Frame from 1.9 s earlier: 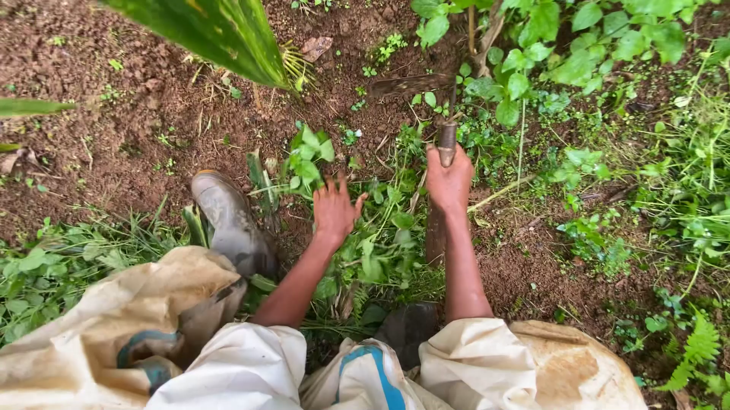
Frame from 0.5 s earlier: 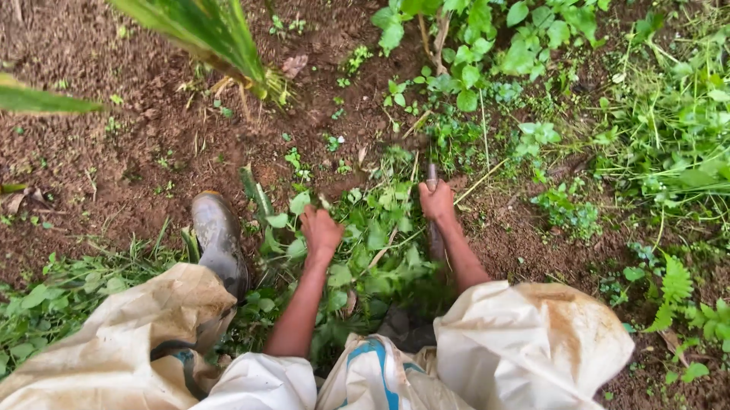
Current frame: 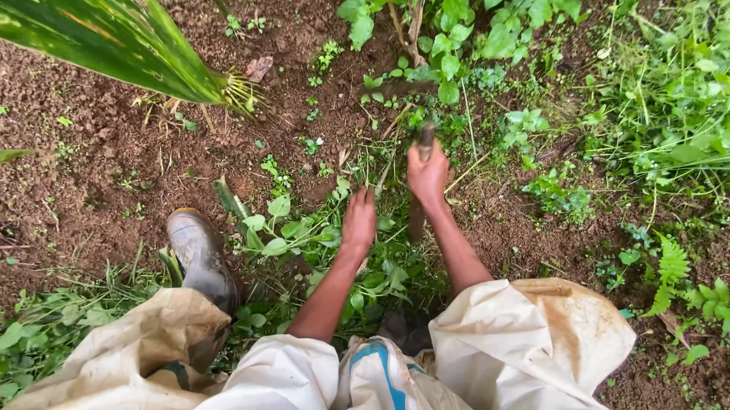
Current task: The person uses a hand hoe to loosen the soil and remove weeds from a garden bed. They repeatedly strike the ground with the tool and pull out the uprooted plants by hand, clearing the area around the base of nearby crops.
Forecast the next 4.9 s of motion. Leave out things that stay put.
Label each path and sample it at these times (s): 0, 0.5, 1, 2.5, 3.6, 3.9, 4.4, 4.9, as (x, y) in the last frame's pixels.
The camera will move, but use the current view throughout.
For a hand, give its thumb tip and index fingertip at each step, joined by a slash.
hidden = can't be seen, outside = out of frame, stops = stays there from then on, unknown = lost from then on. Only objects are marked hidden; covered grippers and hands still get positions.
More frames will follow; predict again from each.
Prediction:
hand hoe with wooden handle: (425, 146) (452, 134) (423, 178) (477, 186) (452, 172) (423, 196) (429, 182) (409, 141)
bunch of uprooted leafy weeds: (331, 245) (329, 248) (336, 254) (367, 235) (334, 255) (343, 248) (328, 241) (328, 241)
long pale green stem: (468, 172) (468, 172) (468, 172) (468, 172) (468, 172) (485, 205) (479, 200) (479, 200)
left hand: (367, 214)/(371, 191) (354, 229)/(366, 205) (361, 235)/(374, 215) (412, 124)/(410, 117) (369, 202)/(357, 211) (373, 198)/(355, 194) (310, 187)/(296, 186) (288, 184)/(283, 185)
right hand: (413, 147)/(412, 148) (437, 137)/(438, 138) (416, 187)/(420, 188) (477, 173)/(471, 178) (442, 167)/(434, 171) (410, 198)/(411, 206) (416, 178)/(415, 186) (396, 138)/(397, 141)

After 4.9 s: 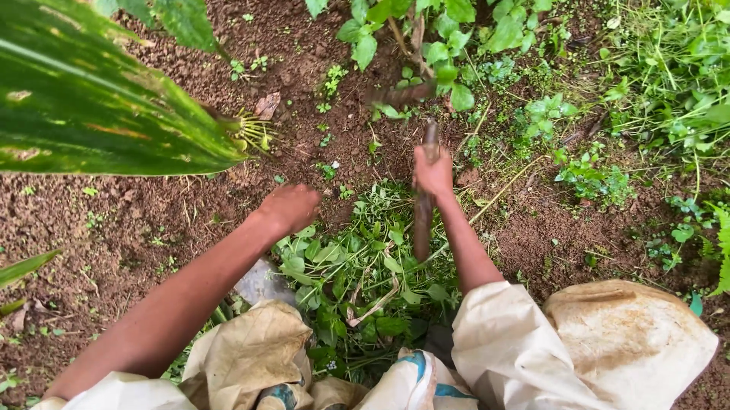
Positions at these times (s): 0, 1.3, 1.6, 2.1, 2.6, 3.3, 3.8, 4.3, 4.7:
hand hoe with wooden handle: (430, 150) (439, 177) (459, 160) (449, 166) (457, 172) (432, 158) (447, 155) (460, 182) (466, 185)
left hand: (314, 214)/(309, 215) (328, 205)/(329, 208) (334, 235)/(341, 230) (328, 225)/(329, 209) (343, 200)/(345, 204) (334, 198)/(336, 205) (337, 191)/(342, 198) (393, 157)/(391, 119) (403, 160)/(392, 153)
right hand: (416, 150)/(417, 153) (433, 185)/(432, 188) (445, 157)/(443, 162) (440, 161)/(435, 169) (442, 166)/(445, 173) (422, 160)/(420, 165) (435, 157)/(432, 162) (443, 195)/(449, 199) (451, 200)/(457, 202)

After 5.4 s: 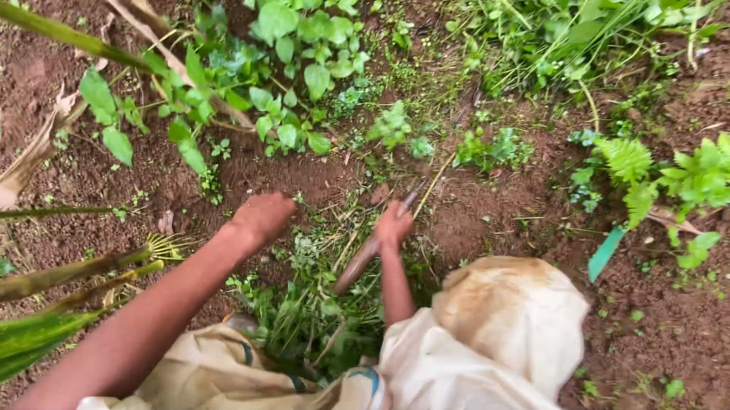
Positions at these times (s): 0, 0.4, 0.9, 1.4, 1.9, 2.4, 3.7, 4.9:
hand hoe with wooden handle: (401, 210) (428, 170) (426, 187) (429, 221) (446, 196) (451, 192) (400, 205) (405, 200)
left hand: (277, 230)/(281, 227) (346, 195)/(355, 196) (387, 162)/(398, 143) (375, 177)/(373, 179) (338, 228)/(341, 225) (358, 214)/(354, 204) (277, 229)/(275, 221) (303, 222)/(310, 224)
right hand: (392, 202)/(388, 209) (418, 160)/(414, 164) (415, 182)/(414, 188) (417, 219)/(420, 224) (436, 194)/(434, 198) (430, 189)/(439, 199) (387, 205)/(388, 213) (393, 202)/(394, 211)

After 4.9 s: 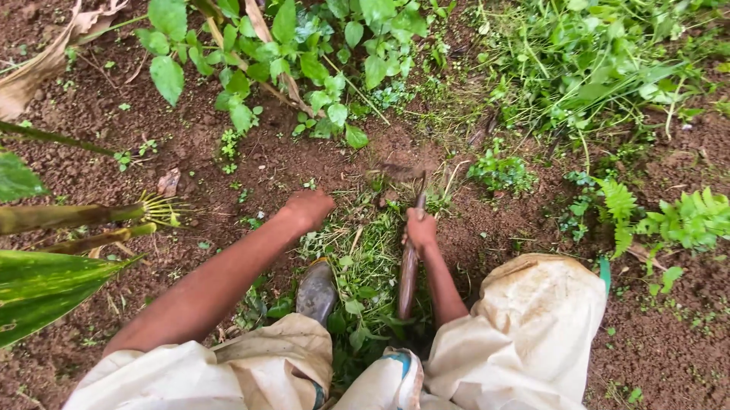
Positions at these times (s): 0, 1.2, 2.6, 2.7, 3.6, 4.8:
hand hoe with wooden handle: (419, 212) (433, 221) (373, 247) (374, 248) (408, 240) (456, 211)
long pale green stem: (429, 223) (429, 223) (429, 223) (429, 223) (369, 174) (335, 245)
left hand: (311, 218)/(317, 222) (320, 218)/(324, 216) (357, 207)/(354, 202) (344, 212)/(342, 204) (368, 231)/(382, 232) (324, 224)/(328, 216)
right hand: (407, 212)/(405, 221) (423, 218)/(420, 223) (361, 248)/(363, 257) (362, 248)/(362, 256) (399, 237)/(397, 241) (458, 200)/(455, 205)

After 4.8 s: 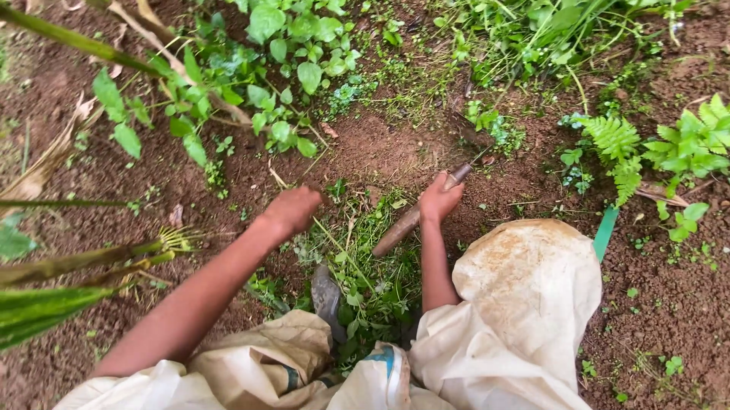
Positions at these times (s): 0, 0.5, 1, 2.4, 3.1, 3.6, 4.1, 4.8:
hand hoe with wooden handle: (445, 186) (425, 226) (460, 202) (490, 200) (433, 184) (441, 179) (459, 202) (461, 210)
long pale green stem: (333, 241) (337, 183) stops
left hand: (306, 224)/(310, 216) (322, 182)/(331, 175) (373, 147)/(378, 143) (432, 151)/(430, 154) (426, 140)/(424, 145) (409, 134)/(412, 139) (354, 144)/(358, 153) (342, 172)/(344, 168)
right hand: (444, 175)/(444, 180) (419, 214)/(418, 217) (464, 190)/(462, 191) (495, 188)/(494, 189) (425, 178)/(424, 181) (436, 170)/(434, 171) (469, 190)/(469, 195) (460, 200)/(458, 204)

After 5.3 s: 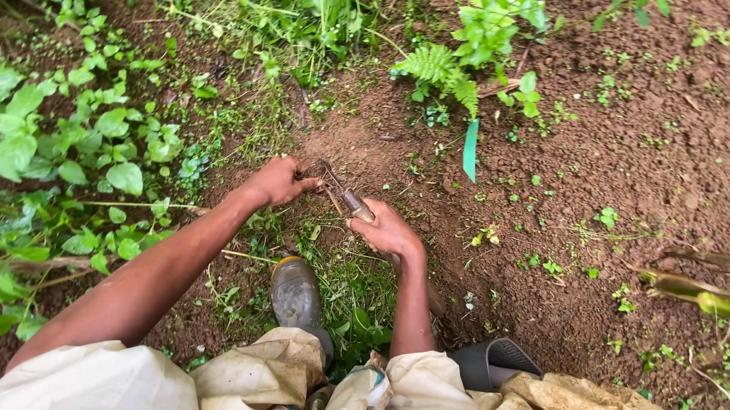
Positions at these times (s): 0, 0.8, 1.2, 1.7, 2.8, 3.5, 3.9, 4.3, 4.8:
hand hoe with wooden handle: (360, 212) (395, 174) (339, 176) (332, 158) (291, 150) (267, 175) (274, 179) (285, 168) (283, 184)
left hand: (313, 193)/(305, 182) (279, 219)/(281, 223) (284, 140)/(297, 131) (269, 114)/(266, 114) (259, 154)/(258, 160) (241, 161)/(243, 167) (241, 168)/(243, 172) (238, 168)/(242, 177) (203, 184)/(207, 191)
right hand: (355, 225)/(353, 216) (379, 172)/(380, 180) (326, 171)/(329, 179) (321, 151)/(320, 159) (283, 142)/(282, 144) (259, 164)/(254, 170) (268, 168)/(263, 175) (282, 156)/(280, 155) (278, 171)/(276, 174)

